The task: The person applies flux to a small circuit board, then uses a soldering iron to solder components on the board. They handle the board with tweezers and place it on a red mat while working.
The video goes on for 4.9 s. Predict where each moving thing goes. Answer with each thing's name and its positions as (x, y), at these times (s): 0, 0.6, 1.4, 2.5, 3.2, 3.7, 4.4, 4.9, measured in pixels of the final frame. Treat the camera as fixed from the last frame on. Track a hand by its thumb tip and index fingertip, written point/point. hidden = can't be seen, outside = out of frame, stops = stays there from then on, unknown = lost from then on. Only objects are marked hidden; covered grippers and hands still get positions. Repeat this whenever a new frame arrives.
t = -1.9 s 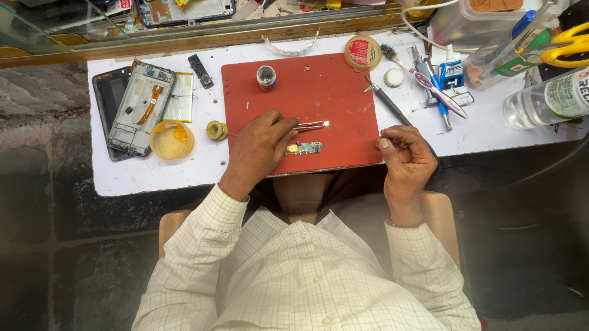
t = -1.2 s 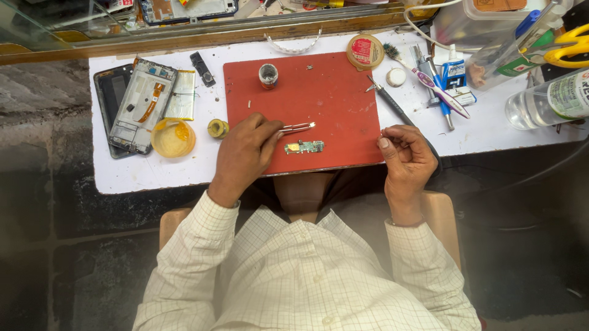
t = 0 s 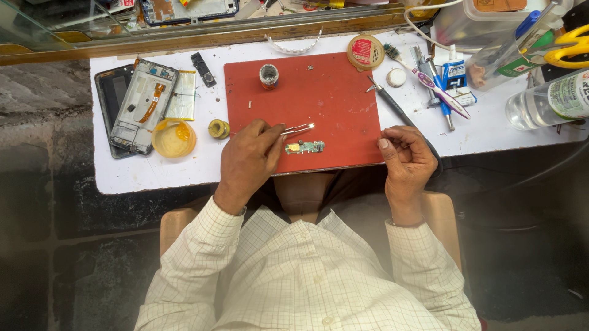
metal tweezers: (287, 131) (287, 131) (281, 154) (282, 154) (282, 154) (282, 153) (269, 130) (269, 130)
tiny silver connector: (311, 125) (311, 126) (302, 150) (304, 151) (303, 151) (303, 150) (291, 125) (291, 124)
left hand: (283, 137)/(282, 127) (282, 136)/(282, 129) (272, 157)/(273, 149) (273, 157)/(275, 149) (273, 157)/(273, 149) (272, 156)/(274, 148) (262, 135)/(261, 128) (260, 135)/(260, 129)

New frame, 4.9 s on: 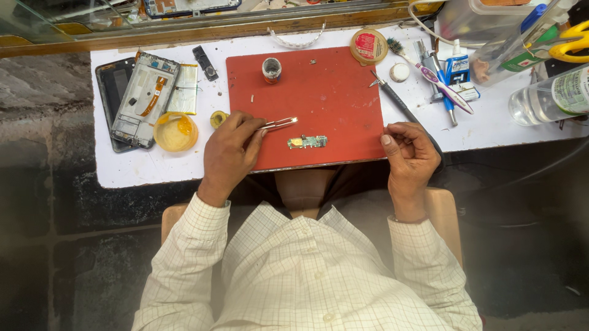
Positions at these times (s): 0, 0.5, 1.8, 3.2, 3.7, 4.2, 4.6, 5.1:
metal tweezers: (271, 125) (268, 123) (259, 134) (234, 138) stops
round yellow flux tub: (176, 132) (176, 132) (176, 132) (171, 131) (172, 132) (172, 133) (170, 132) (237, 129)
thin metal applicator pin: (374, 84) (374, 84) (374, 84) (374, 84) (358, 87) (343, 90) (331, 93) (318, 107)
left hand: (263, 130)/(263, 124) (257, 129)/(255, 119) (255, 133)/(253, 124) (191, 147)/(138, 119) (190, 149)/(139, 120) (192, 149)/(141, 121) (192, 146)/(139, 121) (246, 151)/(204, 106)
right hand: (385, 137)/(392, 128) (435, 134)/(444, 128) (412, 135)/(417, 127) (384, 117)/(383, 106) (370, 85)/(367, 79) (359, 93)/(360, 88) (338, 96)/(338, 89) (323, 115)/(321, 107)

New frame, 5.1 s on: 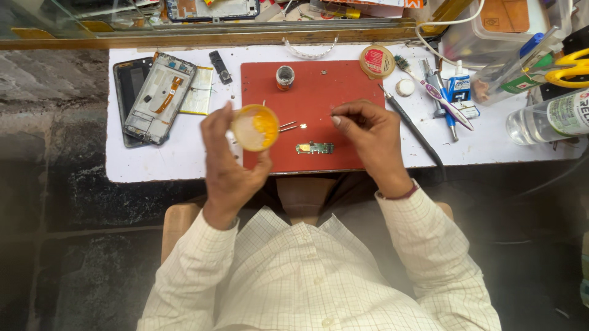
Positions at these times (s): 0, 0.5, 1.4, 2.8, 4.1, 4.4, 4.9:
round yellow flux tub: (254, 128) (288, 135) (198, 122) (205, 127) stops
thin metal applicator pin: (330, 112) (303, 124) (324, 149) (320, 153) (321, 151) stops
left hand: (259, 150)/(226, 105) (282, 156)/(289, 109) (216, 139)/(172, 112) (303, 155)/(301, 147) stops
right hand: (335, 120)/(334, 113) (317, 132)/(312, 120) (333, 151)/(334, 145) (327, 155)/(326, 152) (330, 153)/(329, 150) (329, 154)/(327, 150) (333, 152)/(332, 149)

